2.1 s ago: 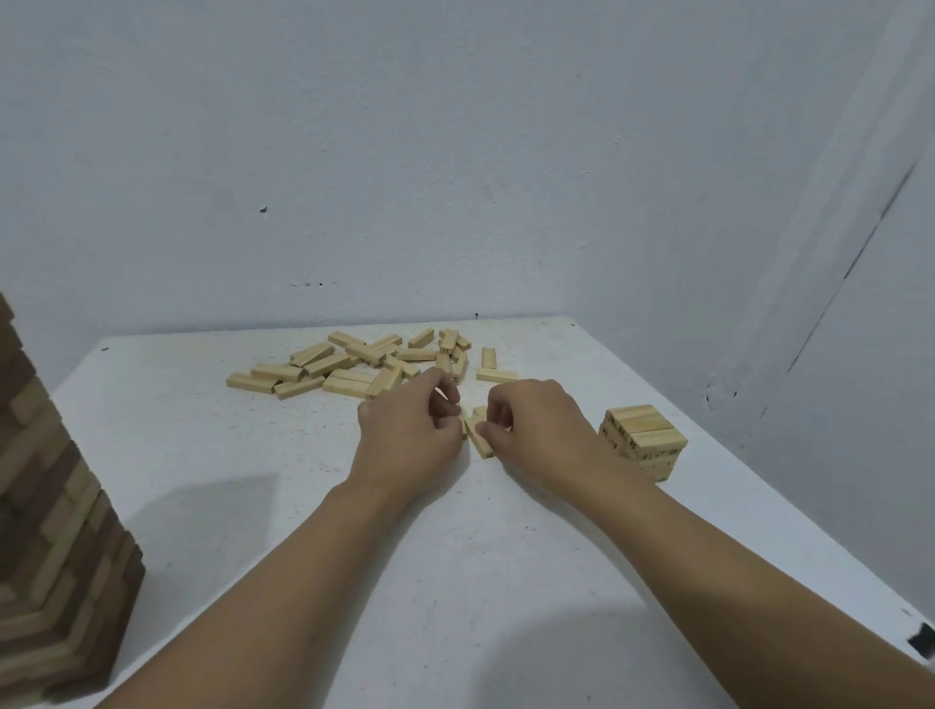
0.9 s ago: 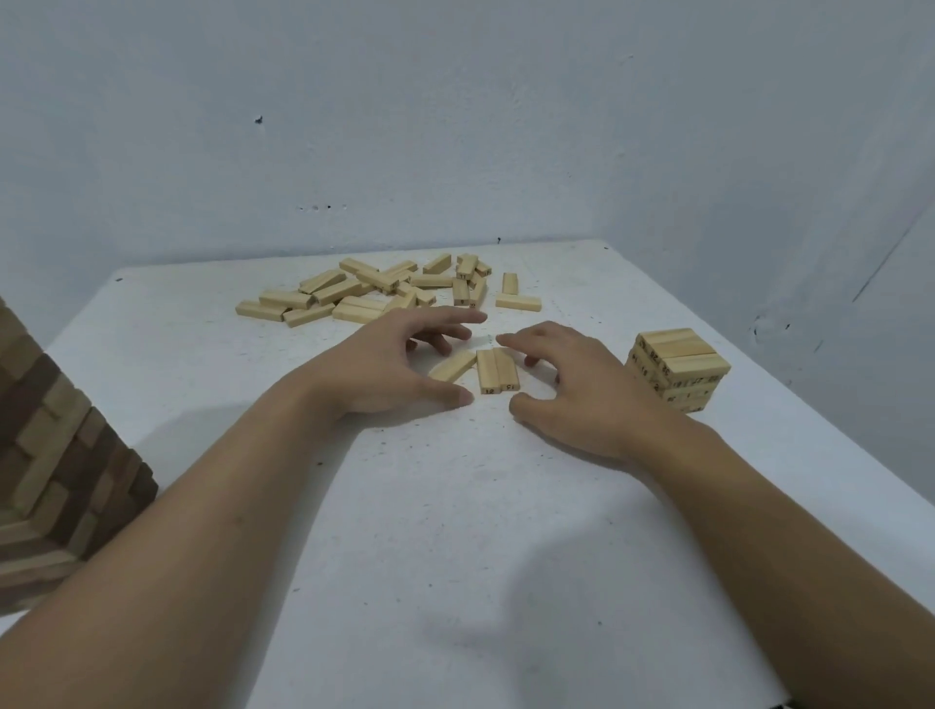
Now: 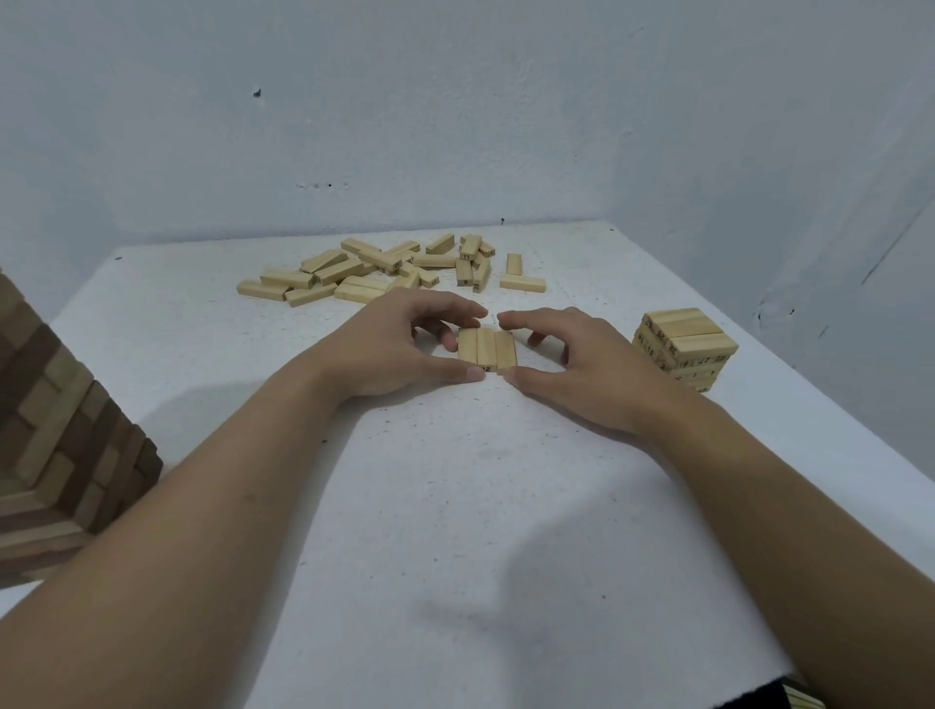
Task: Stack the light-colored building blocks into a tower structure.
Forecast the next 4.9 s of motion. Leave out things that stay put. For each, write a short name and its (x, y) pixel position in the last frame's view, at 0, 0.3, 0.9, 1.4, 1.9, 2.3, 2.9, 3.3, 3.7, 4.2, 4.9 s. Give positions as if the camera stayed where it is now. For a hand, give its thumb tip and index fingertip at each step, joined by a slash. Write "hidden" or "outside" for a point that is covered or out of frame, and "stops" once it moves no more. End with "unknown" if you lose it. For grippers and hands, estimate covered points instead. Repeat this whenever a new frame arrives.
set of three light wooden blocks: (486, 348) (488, 347) (495, 340) (603, 307) (707, 311) (698, 317) (695, 323) stops
left hand: (482, 375)/(488, 319) (485, 372)/(488, 305) (494, 368)/(488, 289) (598, 345)/(579, 245) (755, 342)/(695, 245) (741, 340)/(687, 258) (726, 361)/(653, 259) (729, 368)/(663, 286) (740, 364)/(695, 285) (585, 344)/(597, 277) (374, 318)/(370, 286)
right hand: (508, 368)/(498, 312) (497, 373)/(495, 302) (506, 360)/(491, 294) (611, 337)/(605, 243) (722, 334)/(721, 236) (712, 337)/(706, 247) (736, 334)/(718, 273) (744, 367)/(711, 303) (732, 367)/(707, 301) (728, 295)/(690, 271) (430, 307)/(402, 263)

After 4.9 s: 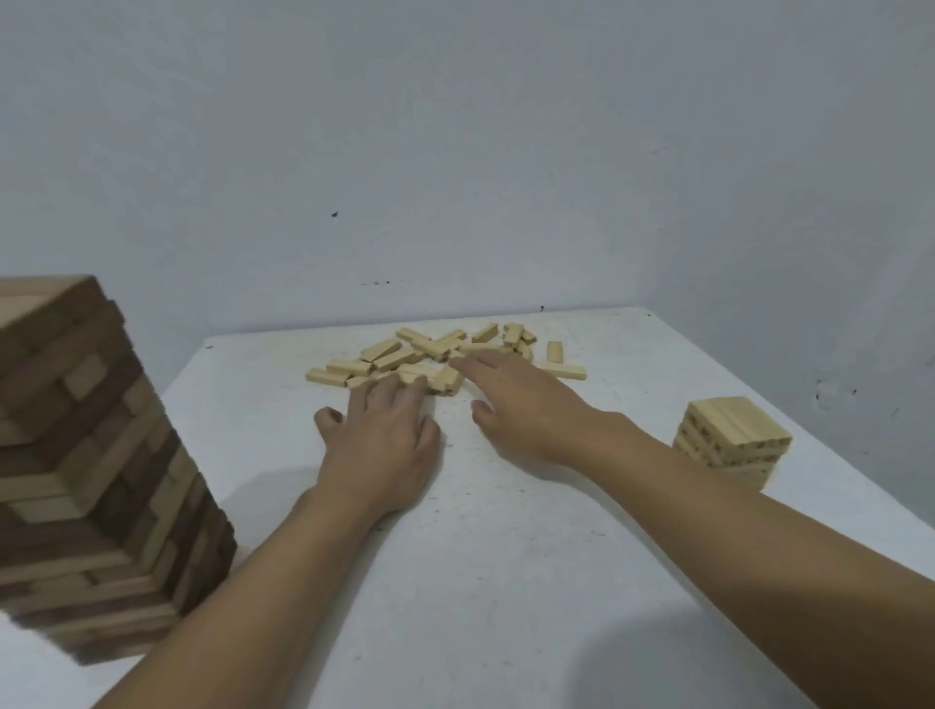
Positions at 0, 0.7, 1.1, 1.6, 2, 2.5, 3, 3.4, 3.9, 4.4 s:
set of three light wooden blocks: (416, 379) (454, 395) (477, 447) (478, 501) (480, 506) (481, 505) (481, 506) (474, 503) (482, 502) (485, 500)
left hand: (427, 408)/(423, 375) (431, 414)/(432, 401) (447, 466)/(455, 463) (448, 541)/(467, 505) (470, 538)/(464, 467) (475, 537)/(463, 467) (464, 540)/(449, 470) (484, 543)/(467, 472) (462, 537)/(472, 491) (471, 533)/(478, 493)
right hand: (478, 397)/(453, 355) (481, 407)/(465, 410) (501, 457)/(469, 446) (508, 521)/(496, 502) (509, 533)/(501, 503) (499, 532)/(490, 487) (538, 488)/(502, 463) (501, 522)/(492, 454) (508, 522)/(485, 458) (503, 519)/(485, 458)

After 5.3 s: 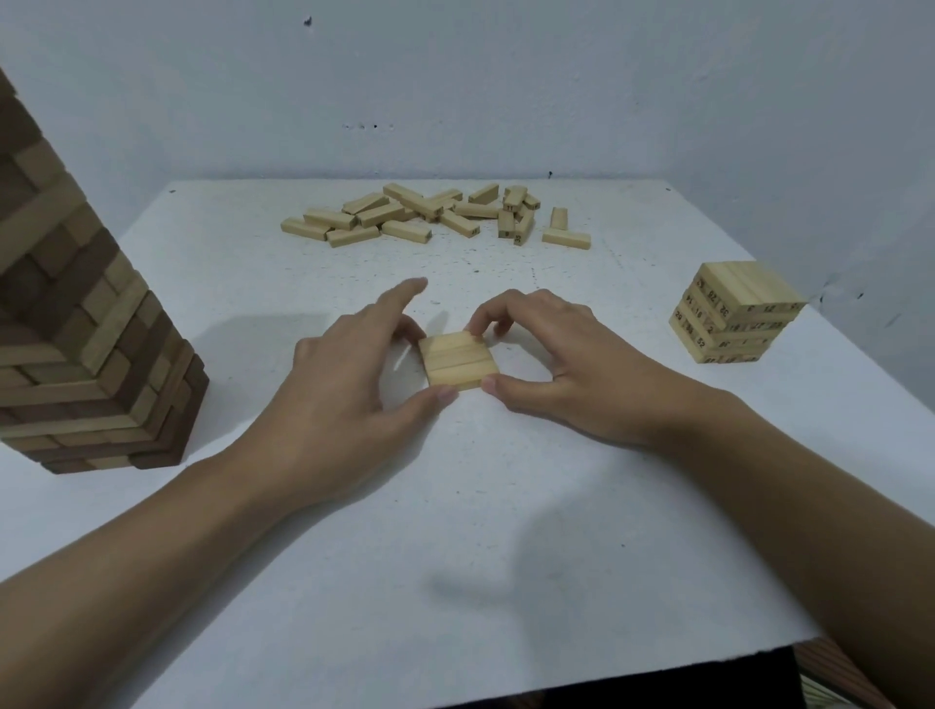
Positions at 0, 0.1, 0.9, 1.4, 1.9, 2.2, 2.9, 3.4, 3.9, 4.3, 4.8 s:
set of three light wooden blocks: (459, 360) (464, 360) (768, 232) (759, 260) (758, 274) stops
left hand: (463, 387)/(432, 274) (461, 384)/(445, 296) (768, 260)/(740, 184) (764, 289)/(726, 209) (783, 296)/(743, 226) (780, 287)/(697, 214) (772, 305)/(728, 239) (748, 302)/(716, 247) (754, 298)/(726, 249) (741, 301)/(714, 254) (772, 305)/(727, 254)
right hand: (483, 377)/(471, 338) (487, 378)/(476, 343) (815, 262)/(804, 235) (795, 288)/(792, 261) (781, 301)/(771, 264) (824, 279)/(769, 243) (820, 308)/(777, 254) (788, 310)/(737, 270) (790, 300)/(741, 267) (788, 302)/(741, 267) (787, 308)/(742, 268)

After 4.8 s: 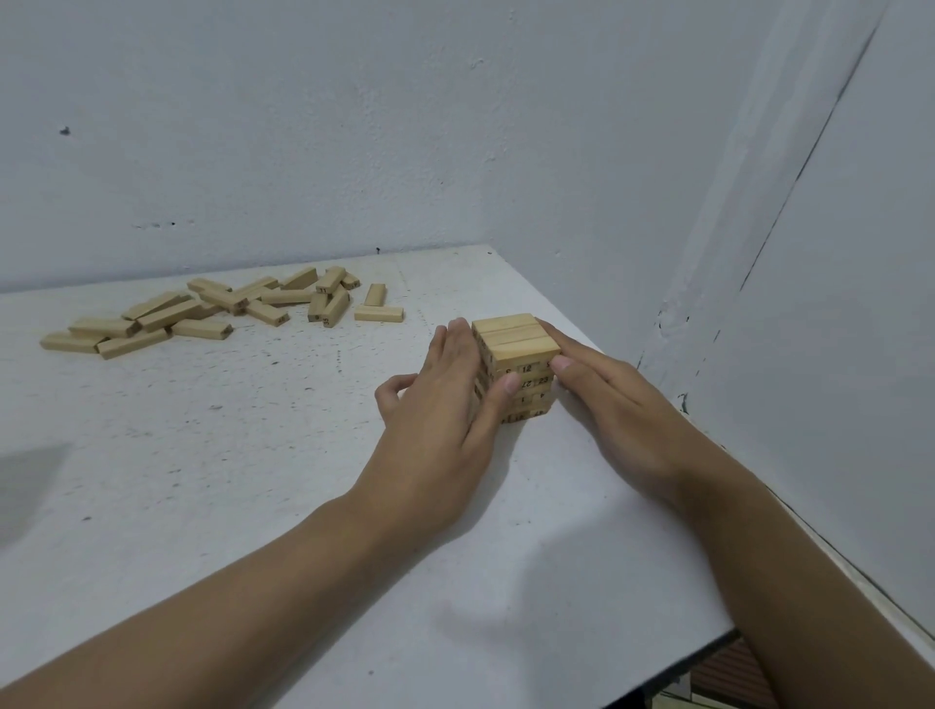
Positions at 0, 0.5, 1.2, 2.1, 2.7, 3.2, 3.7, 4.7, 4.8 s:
set of three light wooden blocks: (336, 307) (336, 307) (336, 307) (330, 298) (323, 331) (298, 421) (265, 449) (225, 476) (223, 474)
left hand: (513, 370)/(492, 320) (504, 371)/(490, 315) (429, 310)/(431, 296) (327, 328)/(336, 300) (288, 329)/(319, 353) (259, 422)/(282, 454) (138, 511)/(247, 457) (117, 499)/(209, 479) (116, 503)/(205, 479)
right hand: (553, 362)/(514, 329) (555, 368)/(515, 329) (512, 295)/(497, 279) (364, 332)/(360, 308) (391, 354)/(358, 347) (346, 418)/(314, 439) (305, 436)/(237, 435) (339, 452)/(202, 445) (330, 454)/(209, 429)

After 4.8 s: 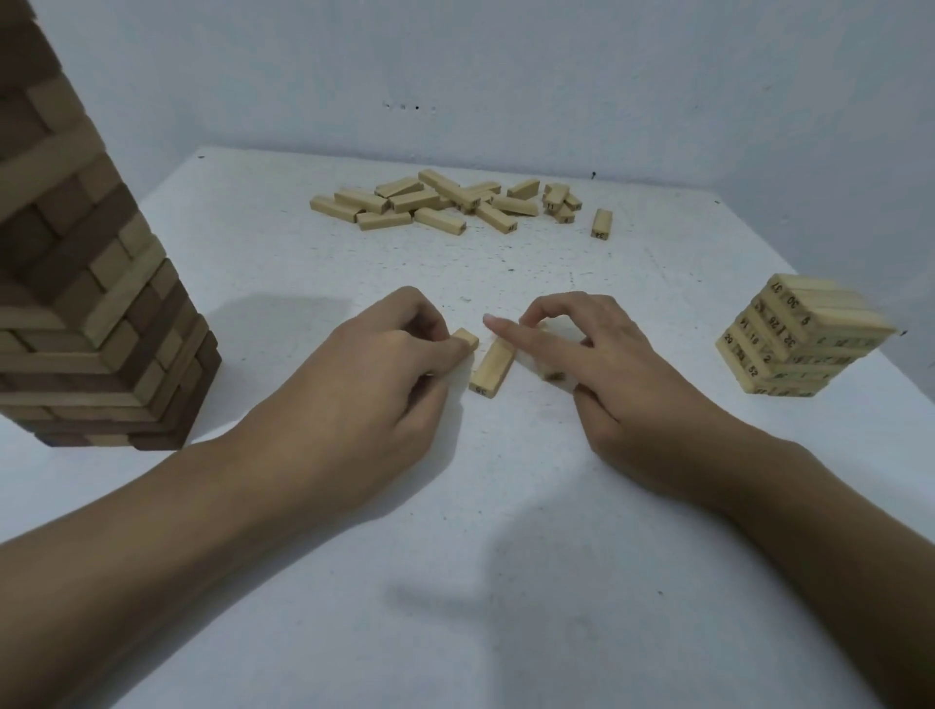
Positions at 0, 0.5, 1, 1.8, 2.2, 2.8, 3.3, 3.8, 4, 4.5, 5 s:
set of three light wooden blocks: (494, 364) (504, 367) (505, 372) (510, 380) (512, 382) (587, 348) (887, 246) (893, 270) (885, 277) (866, 286) (862, 287)
left hand: (437, 365)/(477, 364) (505, 400)/(500, 378) (518, 400)/(513, 318) (522, 418)/(519, 299) (517, 419)/(516, 305) (589, 393)/(586, 255) (919, 300)/(910, 152) outside/(901, 193) outside/(891, 206) (911, 322)/(866, 226) (905, 327)/(864, 234)
right hand: (587, 374)/(485, 318) (546, 384)/(532, 374) (551, 394)/(522, 362) (531, 411)/(518, 344) (527, 412)/(516, 344) (597, 383)/(597, 297) (861, 294)/(879, 207) (888, 299)/(881, 214) (878, 304)/(871, 220) (872, 313)/(863, 227) (868, 319)/(862, 237)

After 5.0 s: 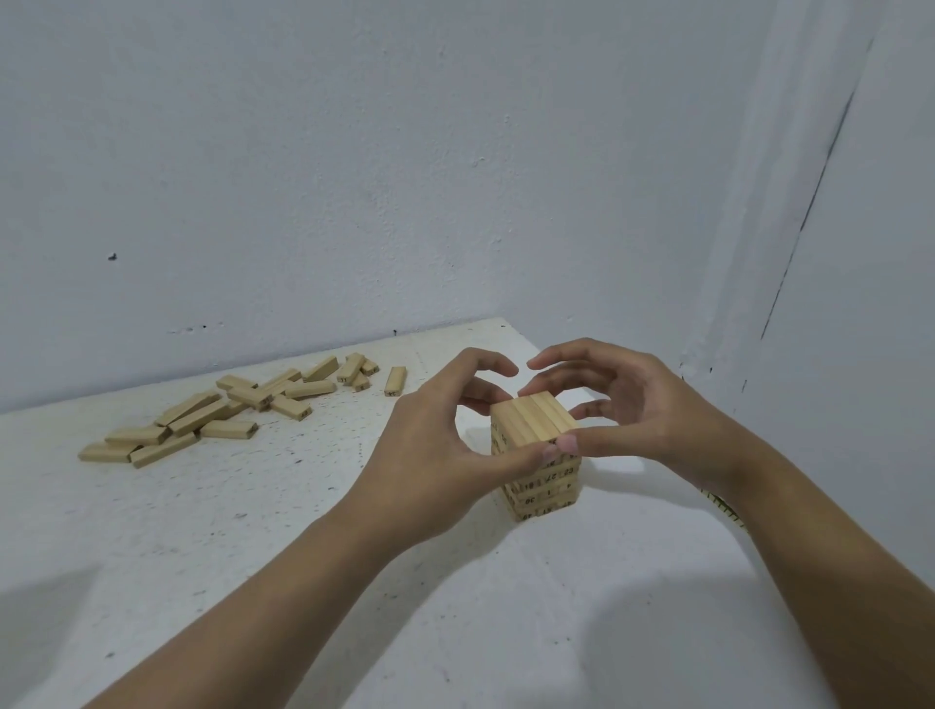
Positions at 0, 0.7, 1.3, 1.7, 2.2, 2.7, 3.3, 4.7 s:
set of three light wooden blocks: (291, 408) (291, 408) (291, 408) (291, 408) (282, 407) (283, 424) (273, 543) (227, 610)
left hand: (563, 450)/(522, 376) (552, 453)/(519, 379) (347, 410)/(344, 400) (227, 451)/(215, 414) (226, 456)/(246, 426) (224, 462)/(258, 443) (189, 564)/(242, 560) (192, 663)/(180, 565)
right hand: (556, 440)/(536, 370) (568, 424)/(543, 373) (475, 369)/(468, 383) (325, 425)/(315, 388) (303, 424)/(290, 390) (318, 433)/(299, 432) (289, 553)/(253, 551) (303, 547)/(277, 527)

